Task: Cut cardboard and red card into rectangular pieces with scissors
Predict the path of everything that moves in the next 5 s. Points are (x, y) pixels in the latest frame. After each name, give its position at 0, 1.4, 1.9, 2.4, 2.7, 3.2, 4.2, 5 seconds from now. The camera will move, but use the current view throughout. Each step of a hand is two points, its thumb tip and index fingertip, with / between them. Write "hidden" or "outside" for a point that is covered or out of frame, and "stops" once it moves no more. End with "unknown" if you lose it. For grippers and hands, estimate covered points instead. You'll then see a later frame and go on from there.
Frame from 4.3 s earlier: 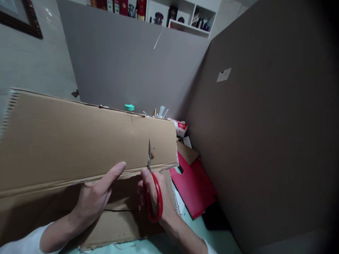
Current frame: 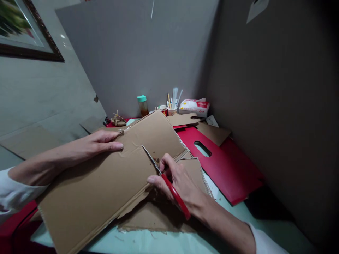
red-handled scissors: (162, 175) (163, 173) (160, 180) (161, 167) (160, 159) (160, 157) (160, 154) (156, 154)
wide brown cardboard panel: (109, 180) hidden (92, 188) (102, 174) (111, 174) (127, 169) (122, 168) (113, 169)
right hand: (148, 177)/(162, 174) (148, 182)/(159, 186) (144, 190)/(156, 184) (147, 174)/(162, 162) (146, 160)/(162, 156) (148, 156)/(159, 160) (148, 159)/(164, 158) (146, 162)/(159, 153)

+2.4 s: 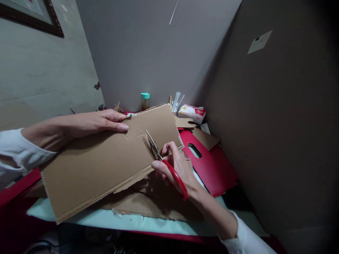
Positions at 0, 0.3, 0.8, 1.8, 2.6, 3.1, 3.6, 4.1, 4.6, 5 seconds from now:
red-handled scissors: (163, 161) (161, 155) (159, 154) (162, 151) (157, 150) (159, 153) (161, 156) (158, 156) (167, 146) (168, 148)
wide brown cardboard panel: (111, 161) (117, 162) (128, 160) (126, 159) (120, 158) (121, 162) (126, 166) (122, 166) (127, 160) (130, 160)
left hand: (132, 131)/(138, 135) (139, 135)/(146, 136) (141, 137)/(146, 136) (142, 132)/(146, 134) (137, 129)/(140, 132) (138, 134)/(142, 136) (145, 138)/(148, 138) (142, 142)/(147, 139) (140, 135)/(148, 126) (143, 131)/(149, 128)
right hand: (151, 166)/(164, 157) (149, 154)/(162, 153) (149, 151)/(158, 156) (151, 154)/(164, 154) (149, 156)/(159, 150) (149, 158)/(159, 153) (150, 156)/(162, 159) (148, 156)/(159, 160) (155, 150)/(168, 157) (157, 152)/(171, 158)

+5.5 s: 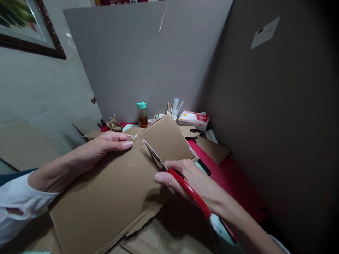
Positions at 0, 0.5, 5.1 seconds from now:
red-handled scissors: (167, 171) (167, 169) (159, 187)
wide brown cardboard panel: (114, 190) (118, 201) hidden
small stained cardboard offcut: hidden (177, 148) (197, 162)
left hand: (136, 145)/(141, 148) (150, 153)/(152, 155) unknown
right hand: (155, 174)/(177, 188) (152, 172)/(169, 185) (160, 195)/(160, 191)

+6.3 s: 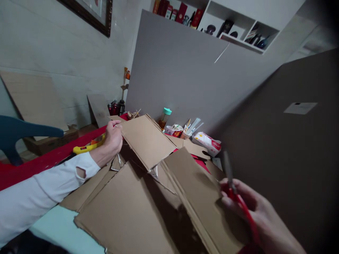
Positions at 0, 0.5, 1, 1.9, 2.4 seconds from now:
red-handled scissors: (235, 194) (191, 169) (183, 173) (197, 169) (195, 170)
wide brown cardboard panel: (147, 141) (156, 175) (161, 179) (161, 150) (164, 153)
narrow creased cardboard piece: (204, 201) (164, 170) (157, 174) (151, 157) (153, 159)
left hand: (122, 118)/(121, 117) (143, 139)/(146, 132) (150, 144)/(146, 139) (134, 128)/(131, 127) (144, 137)/(138, 129)
right hand: (216, 194)/(218, 185) (181, 171)/(187, 166) (176, 176)/(179, 171) (188, 167)/(192, 164) (179, 172)/(193, 161)

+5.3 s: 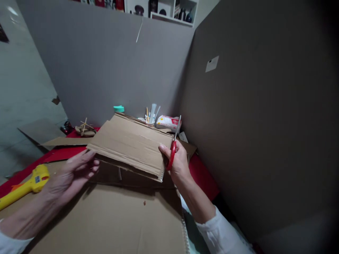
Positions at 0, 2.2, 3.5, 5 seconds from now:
red-handled scissors: (174, 143) (145, 166) (144, 167) (153, 160)
wide brown cardboard panel: (135, 141) (122, 167) (118, 171) (99, 150)
narrow creased cardboard piece: (127, 146) hidden (115, 174) (89, 160)
right hand: (159, 143)/(164, 142) (132, 170)/(141, 170) (128, 174)/(136, 165) (137, 161)/(143, 160)

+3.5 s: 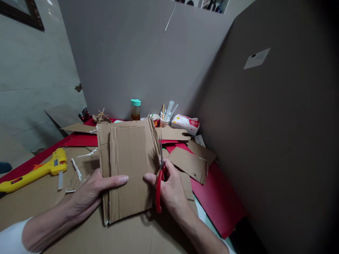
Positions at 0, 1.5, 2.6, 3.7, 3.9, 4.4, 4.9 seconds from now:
red-handled scissors: (161, 169) (173, 165) (162, 174) (160, 170) (169, 166) (162, 170) (164, 169)
wide brown cardboard panel: (132, 169) (116, 144) (135, 159) (129, 159) (121, 150) (116, 144) (118, 146)
narrow creased cardboard piece: (130, 171) (106, 153) (125, 168) (121, 163) (114, 154) (104, 150) (109, 155)
left hand: (128, 176)/(132, 160) (115, 160)/(117, 147) (133, 182)/(138, 169) (128, 173)/(130, 158) (122, 163)/(120, 148) (118, 156)/(117, 144) (127, 167)/(127, 152)
right hand: (144, 175)/(152, 166) (156, 162)/(160, 162) (145, 177)/(153, 171) (147, 174)/(152, 168) (155, 164)/(156, 156) (146, 169)/(151, 168) (143, 175)/(150, 166)

